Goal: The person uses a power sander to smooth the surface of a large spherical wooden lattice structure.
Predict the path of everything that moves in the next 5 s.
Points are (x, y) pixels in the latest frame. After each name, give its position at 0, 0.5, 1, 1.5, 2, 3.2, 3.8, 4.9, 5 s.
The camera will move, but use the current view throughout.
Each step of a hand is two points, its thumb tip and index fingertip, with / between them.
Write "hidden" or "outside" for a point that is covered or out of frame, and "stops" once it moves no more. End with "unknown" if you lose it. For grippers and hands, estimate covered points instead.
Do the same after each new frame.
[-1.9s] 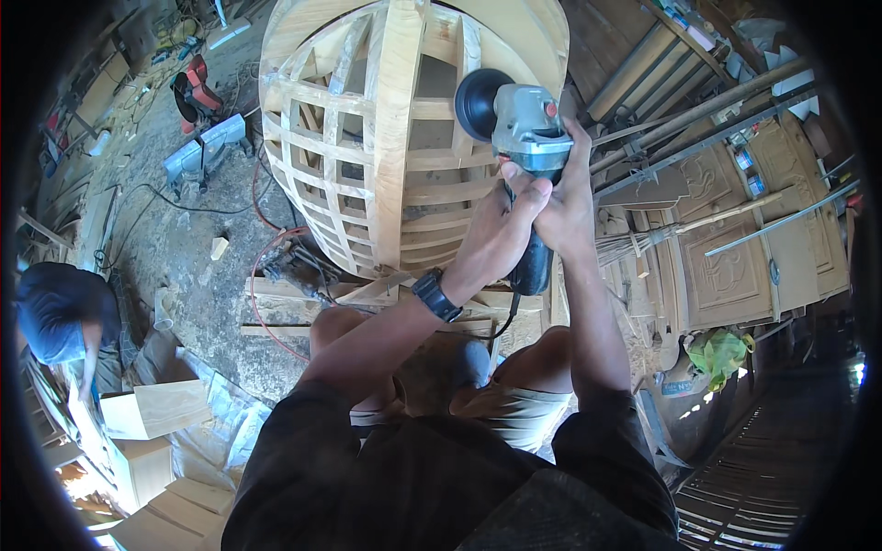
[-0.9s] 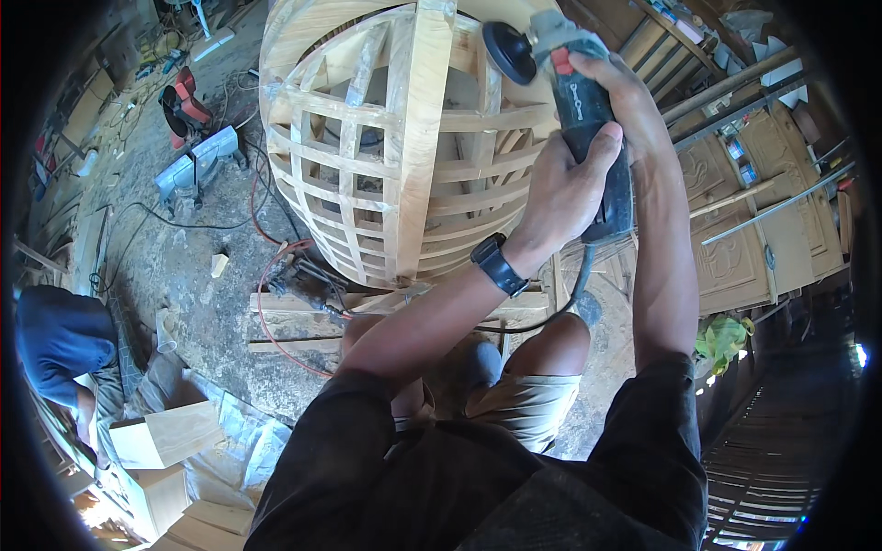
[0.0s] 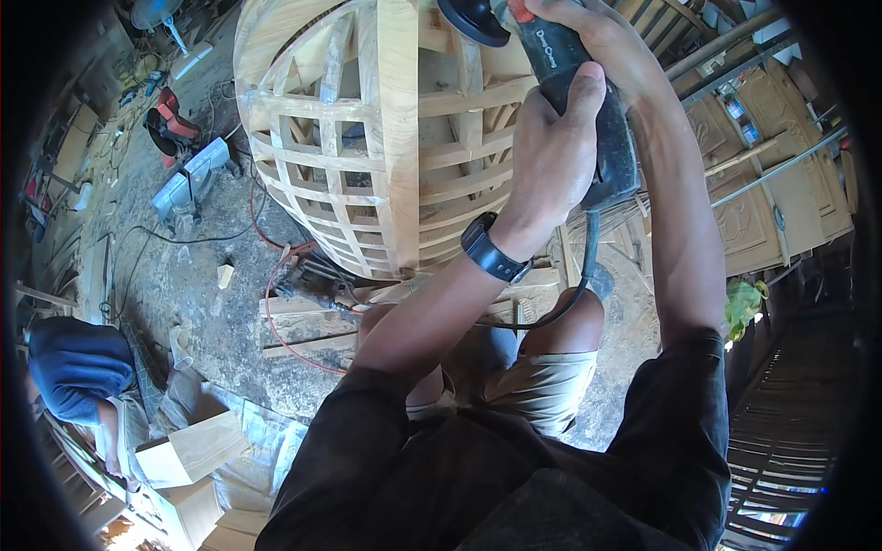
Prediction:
gray and teal corded power sander: (568, 66) (553, 116) (554, 170) (528, 140) (546, 94) (560, 72) (580, 69) (522, 132) (519, 142)
left hand: (589, 72)/(593, 107) (570, 153)/(565, 165) (530, 182)/(532, 185) (532, 140)/(526, 169) (553, 75)/(544, 135) (552, 72)/(581, 134) (577, 61)/(613, 116) (493, 163)/(515, 174) (485, 173)/(507, 181)
right hand: outside/(535, 2) (542, 77)/(551, 60) (544, 172)/(591, 131) (506, 156)/(568, 101) (511, 86)/(565, 35) (543, 31)/(562, 23) (556, 11)/(546, 11) (516, 118)/(546, 81) (512, 135)/(546, 92)

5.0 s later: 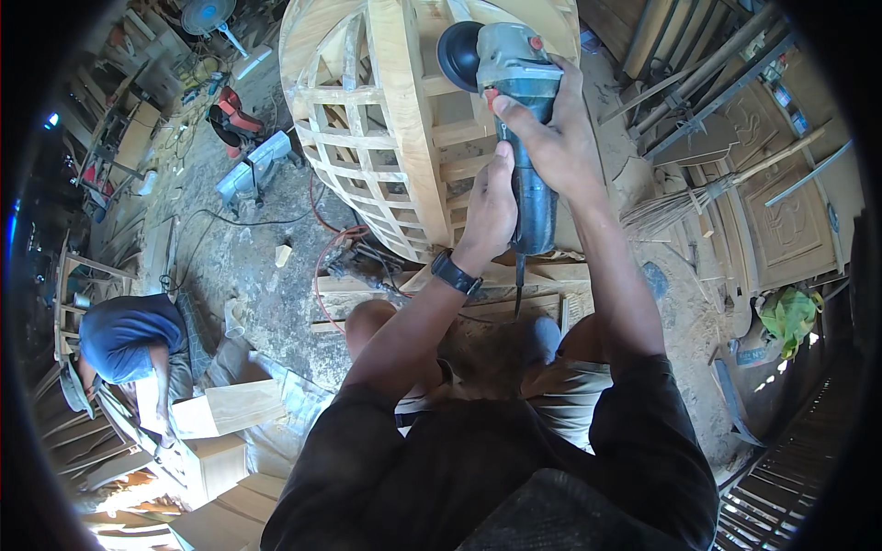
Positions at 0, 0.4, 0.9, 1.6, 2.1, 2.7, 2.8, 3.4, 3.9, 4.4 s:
gray and teal corded power sander: (525, 113) (532, 153) (533, 137) (544, 91) (537, 116) (534, 66) (536, 90) (541, 104) (556, 38) (554, 72)
left hand: (498, 146)/(528, 157) (500, 183)/(531, 178) (519, 140)/(538, 162) (537, 91)/(545, 141) (536, 110)/(547, 151) (522, 58)/(543, 113) (529, 81)/(545, 130) (536, 103)/(554, 135) (539, 33)/(569, 97) (564, 103)/(586, 135)
right hand: (503, 101)/(544, 62) (521, 155)/(560, 107) (513, 152)/(567, 98) (527, 103)/(583, 58) (516, 132)/(565, 77) (517, 75)/(560, 25) (524, 99)/(567, 44) (526, 122)/(566, 59) (534, 18)/outside (533, 56)/(563, 25)

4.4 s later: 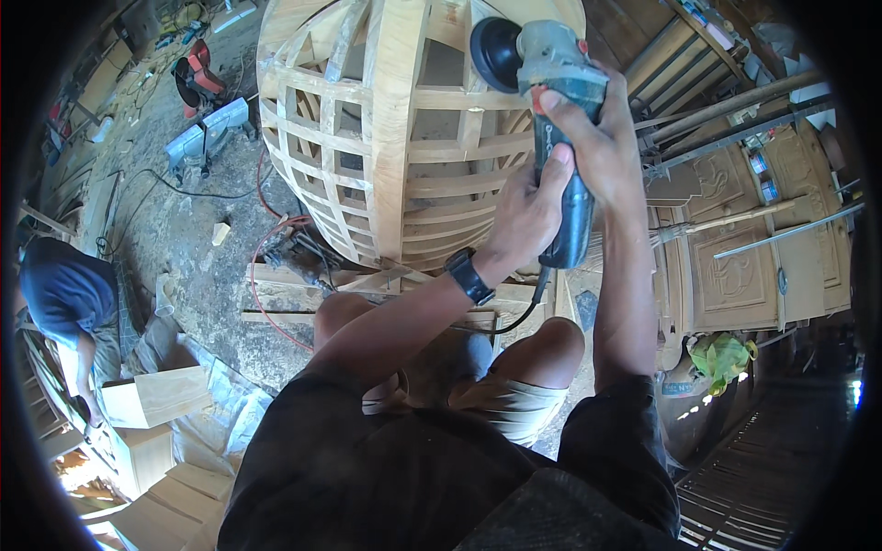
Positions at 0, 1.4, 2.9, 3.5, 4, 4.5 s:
gray and teal corded power sander: (560, 114) (520, 193) (494, 205) (493, 201) (489, 200) (485, 212)
left hand: (559, 149)/(568, 182) (517, 214)/(517, 218) (499, 238)/(495, 248) (488, 232)/(487, 254) (477, 228)/(493, 249) (480, 239)/(486, 258)
right hand: (549, 97)/(584, 68) (487, 218)/(563, 172) (465, 246)/(537, 189) (466, 243)/(534, 187) (463, 244)/(529, 185) (460, 250)/(525, 193)

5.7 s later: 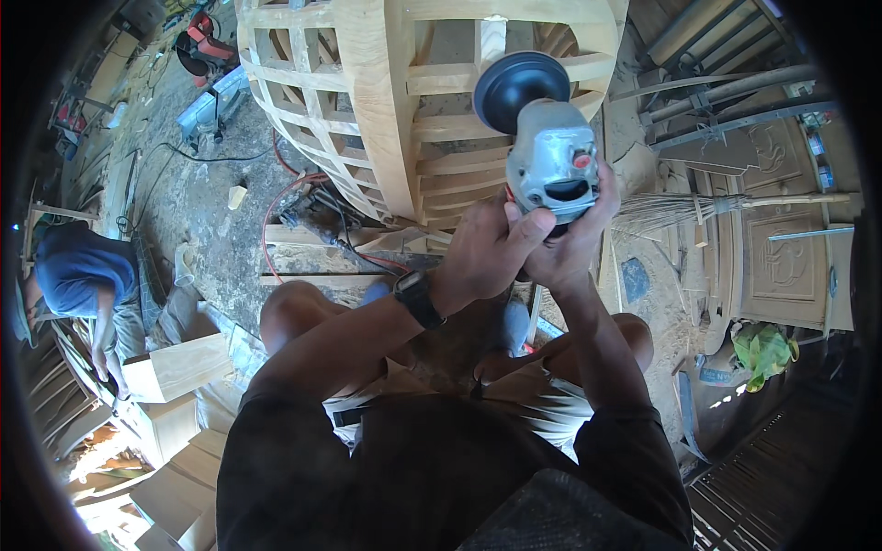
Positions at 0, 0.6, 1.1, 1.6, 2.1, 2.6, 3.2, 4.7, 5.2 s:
gray and teal corded power sander: (549, 168) (539, 161) (543, 154) (538, 155) (535, 152) (526, 165) (533, 149) (527, 135) (520, 147)
left hand: (553, 219)/(544, 200) (546, 210)/(536, 199) (546, 208)/(536, 194) (549, 206)/(542, 201) (546, 206)/(540, 201) (541, 220)/(524, 219) (543, 198)/(533, 200) (532, 186)/(525, 197) (529, 194)/(521, 208)
right hand: (506, 209)/(603, 159) (497, 199)/(595, 154) (494, 190)/(597, 144) (498, 193)/(598, 141) (490, 202)/(581, 137) (482, 211)/(577, 147) (487, 199)/(580, 129) (485, 190)/(578, 125) (477, 198)/(573, 127)

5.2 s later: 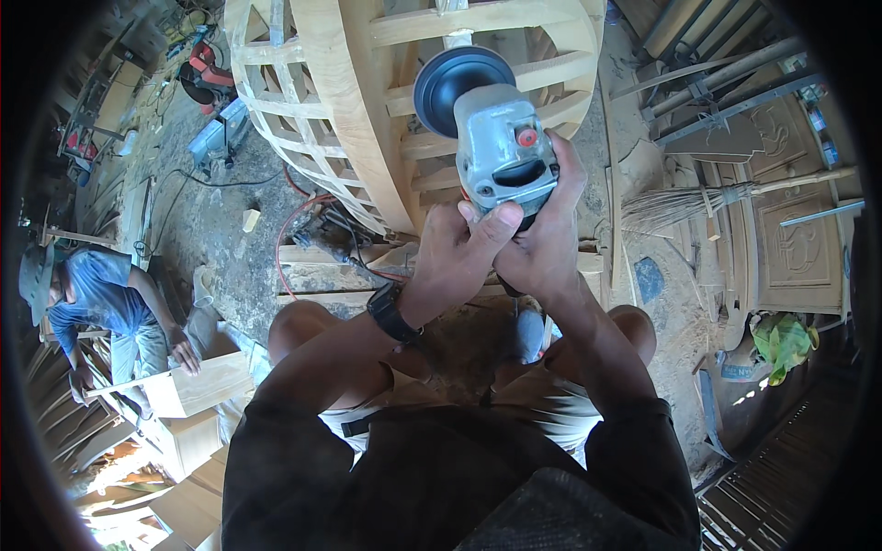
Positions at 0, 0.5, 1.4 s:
gray and teal corded power sander: (503, 156) (543, 167) (134, 85)
left hand: (514, 202)/(512, 216) (538, 246)/(534, 199) (271, 202)/(257, 116)
right hand: (465, 210)/(553, 130) (510, 204)/(600, 138) (453, 90)/(518, 22)

